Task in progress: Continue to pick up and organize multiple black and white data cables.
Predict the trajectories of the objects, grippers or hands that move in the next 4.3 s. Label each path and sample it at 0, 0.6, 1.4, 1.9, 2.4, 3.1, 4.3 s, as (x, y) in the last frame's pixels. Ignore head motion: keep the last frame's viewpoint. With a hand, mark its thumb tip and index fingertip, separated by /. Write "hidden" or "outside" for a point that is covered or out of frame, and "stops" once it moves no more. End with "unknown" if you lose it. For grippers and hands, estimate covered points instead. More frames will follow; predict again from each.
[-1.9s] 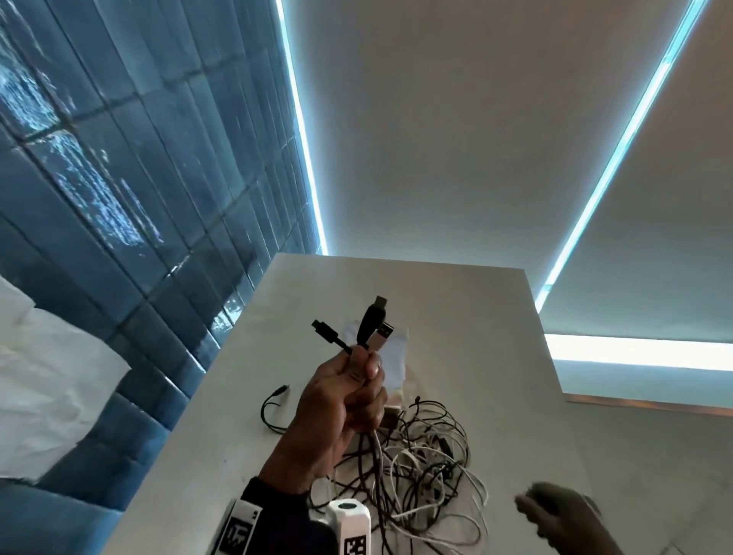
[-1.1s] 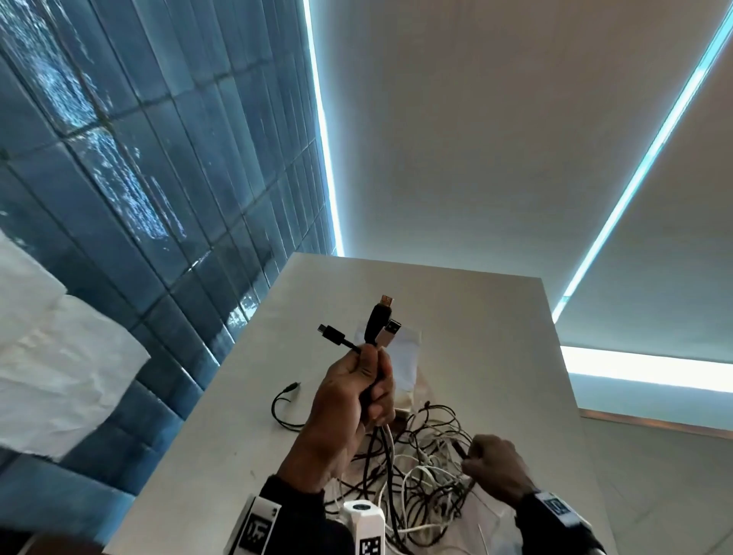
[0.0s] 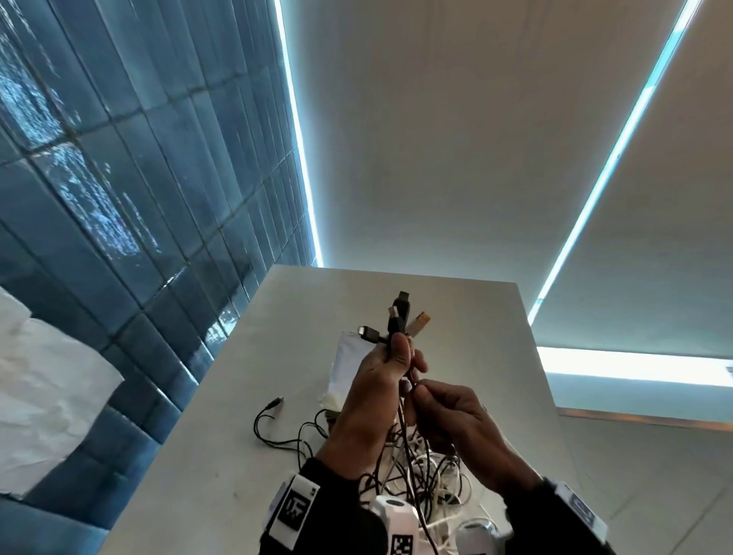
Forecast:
bundle of data cables: (399, 372) (362, 362) (358, 366) (335, 359) (327, 372) (336, 366) (339, 369)
black data cable: (412, 380) (395, 399) (391, 385) (374, 400) (373, 349) (370, 397) (371, 366)
left hand: (405, 328)/(430, 355) (369, 322)/(381, 339) (350, 317)/(365, 343) (333, 318)/(345, 346) (324, 329)/(339, 354) (340, 319)/(348, 349) (339, 313)/(364, 337)
right hand: (416, 389)/(412, 421) (424, 415)/(430, 444) (402, 401)/(405, 428) (397, 418)/(401, 444) (399, 369)/(391, 385) (386, 408)/(393, 430) (366, 381)/(371, 395)

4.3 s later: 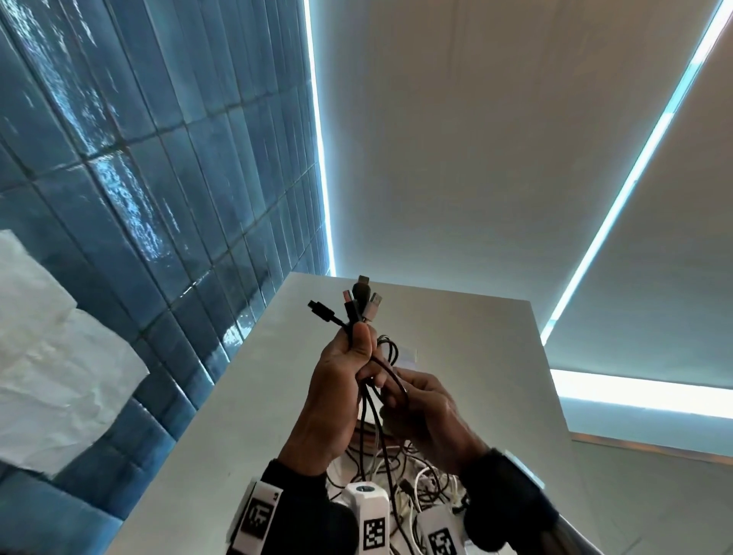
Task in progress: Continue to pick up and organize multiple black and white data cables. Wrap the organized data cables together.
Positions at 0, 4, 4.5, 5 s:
bundle of data cables: (361, 368) (470, 403) (349, 370) (353, 371)
black data cable: (389, 368) (470, 426) (374, 412) (365, 415)
left hand: (364, 316)/(385, 340) (469, 363)/(505, 378) (352, 328)/(353, 338) (365, 334)/(358, 353)
right hand: (384, 383)/(388, 397) (470, 415)/(427, 424) outside (527, 496)/(524, 500)

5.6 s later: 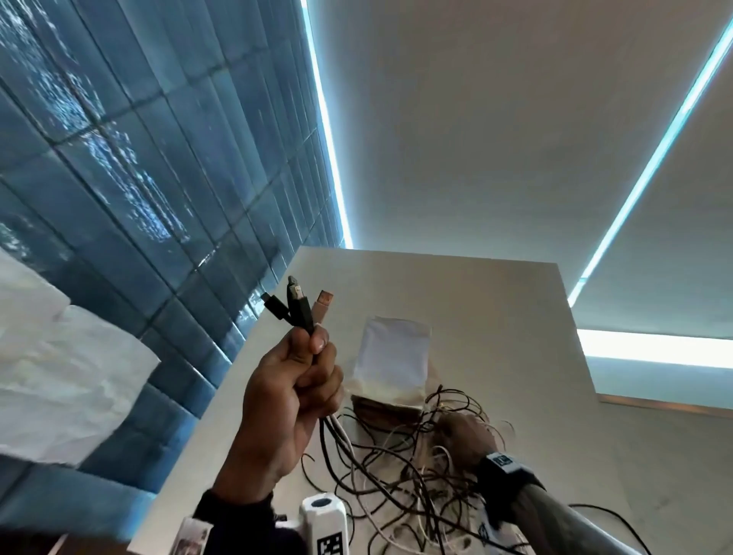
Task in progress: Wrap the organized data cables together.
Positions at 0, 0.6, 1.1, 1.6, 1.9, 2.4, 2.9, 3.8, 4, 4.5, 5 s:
bundle of data cables: (314, 378) (360, 371) (389, 370) (363, 356) (353, 349) (345, 365) (352, 367) (352, 375) (365, 382) (350, 360) (335, 372)
black data cable: (328, 428) (366, 421) hidden hidden hidden hidden hidden hidden hidden hidden hidden
white data cable: (441, 449) (411, 406) (362, 417) (357, 406) (361, 408) (389, 393) (341, 427) (364, 432) (349, 371) (328, 397) (338, 388)
left hand: (318, 332)/(317, 355) (367, 327)/(385, 332) (405, 333)/(422, 347) (352, 301)/(373, 331) (360, 302)/(368, 318) (346, 309)/(359, 348) (347, 307)/(364, 335) (357, 326)/(363, 349) (365, 335)/(374, 353) (346, 313)/(354, 333) (337, 323)/(343, 345)
right hand: (435, 434)/(436, 432) (435, 349)/(435, 353) (409, 358)/(415, 371) (403, 378)/(401, 390) (408, 387)/(409, 412) (443, 381)/(440, 401) (412, 400)/(418, 427) (436, 391)/(436, 407) (426, 374)/(423, 383) (412, 418)/(413, 429) (415, 435)/(418, 451)

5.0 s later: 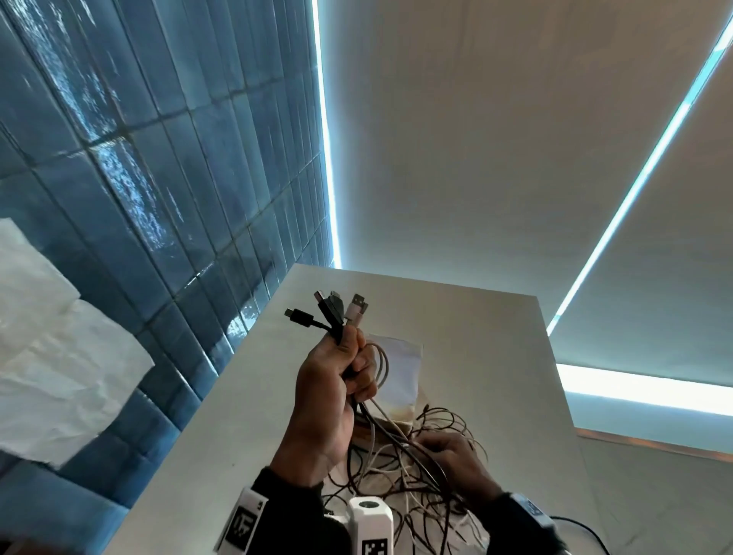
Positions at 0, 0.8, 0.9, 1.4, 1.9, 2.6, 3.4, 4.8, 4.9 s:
bundle of data cables: (348, 373) (350, 371) (344, 363) (333, 361) (342, 371) (336, 368) (343, 368) (334, 367) (336, 368)
white data cable: (384, 366) (369, 368) (370, 356) (364, 350) (374, 350) (362, 350) (368, 364) (362, 354) (363, 357)
left hand: (352, 328)/(358, 348) (342, 324)/(355, 341) (337, 318)/(347, 334) (329, 314)/(338, 331) (340, 326)/(348, 344) (333, 319)/(338, 339) (340, 321)/(349, 340) (329, 318)/(342, 342) (331, 320)/(350, 341)
right hand: (408, 447)/(410, 463) (400, 403)/(396, 415) (407, 410)/(402, 420) (410, 442)/(414, 457) (411, 367)/(408, 377) (394, 424)/(391, 433) (414, 380)/(415, 389) (405, 401)/(403, 414) (409, 375)/(407, 386)

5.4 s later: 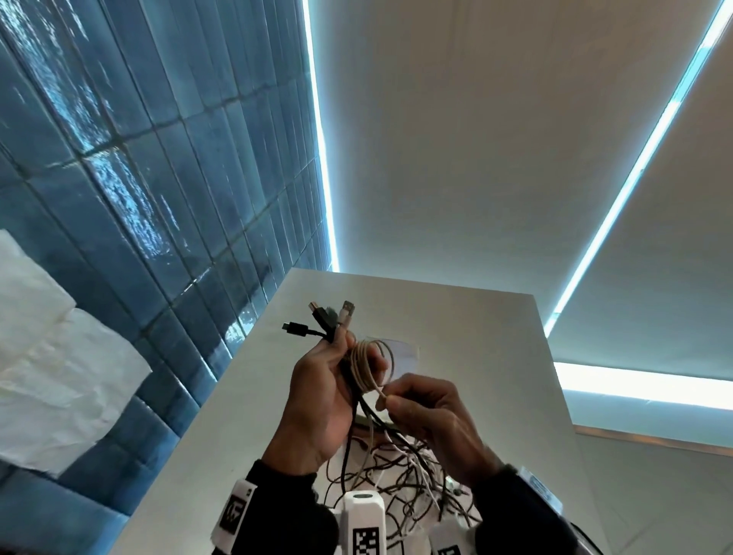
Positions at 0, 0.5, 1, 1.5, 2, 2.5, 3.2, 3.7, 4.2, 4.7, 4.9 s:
bundle of data cables: (348, 373) (334, 366) (332, 382) (344, 373) (338, 373) (329, 374) (364, 389) (362, 403) (346, 401) (338, 397) (344, 394)
white data cable: (369, 364) (361, 355) (359, 377) (361, 368) (361, 363) (352, 369) (381, 378) (379, 397) (366, 396) (359, 389) (366, 388)
left hand: (343, 326)/(359, 341) (329, 320)/(339, 338) (332, 340)/(348, 347) (339, 329)/(350, 344) (331, 330)/(337, 350) (329, 332)/(352, 331) (363, 347)/(375, 362) (364, 362)/(382, 374) (344, 358)/(350, 377) (336, 356)/(341, 373) (342, 353)/(353, 369)
right hand: (388, 402)/(384, 407) (388, 421)/(391, 441) (406, 382)/(406, 395) (384, 407)/(387, 421) (385, 423)/(401, 447) (395, 418)/(400, 439) (385, 410)/(389, 428) (383, 444)/(384, 443) (413, 432)/(422, 435) (401, 444)/(429, 446) (403, 448)/(426, 441)

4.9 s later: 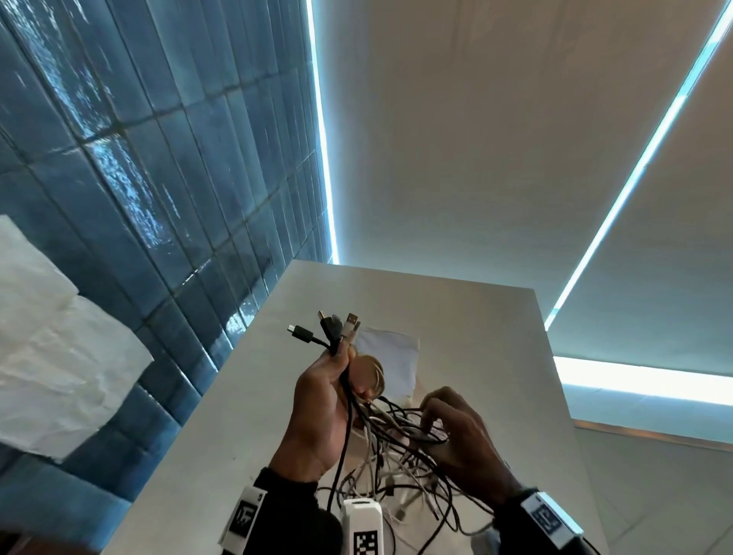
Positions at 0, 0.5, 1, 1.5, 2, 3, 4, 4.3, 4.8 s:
bundle of data cables: (346, 383) (369, 389) (361, 380) (359, 376) (340, 373) (338, 380) (346, 391) (326, 369) (291, 364)
white data cable: (368, 378) (391, 384) (385, 375) (383, 370) (363, 365) (358, 380) (365, 382) (349, 359) (317, 355)
left hand: (344, 342)/(355, 358) (372, 348)/(383, 362) (359, 339)/(370, 352) (362, 330)/(371, 348) (343, 327)/(356, 343) (343, 339)/(348, 354) (347, 356)/(364, 367) (320, 333)/(330, 343) (290, 323)/(300, 336)
right hand: (404, 437)/(426, 431) (435, 389)/(424, 386) (411, 436)/(411, 416) (382, 408)/(385, 420) (384, 437)/(390, 454) (414, 427)/(410, 436) (363, 399)/(374, 407) (386, 405)/(397, 426) (388, 434)/(391, 455)

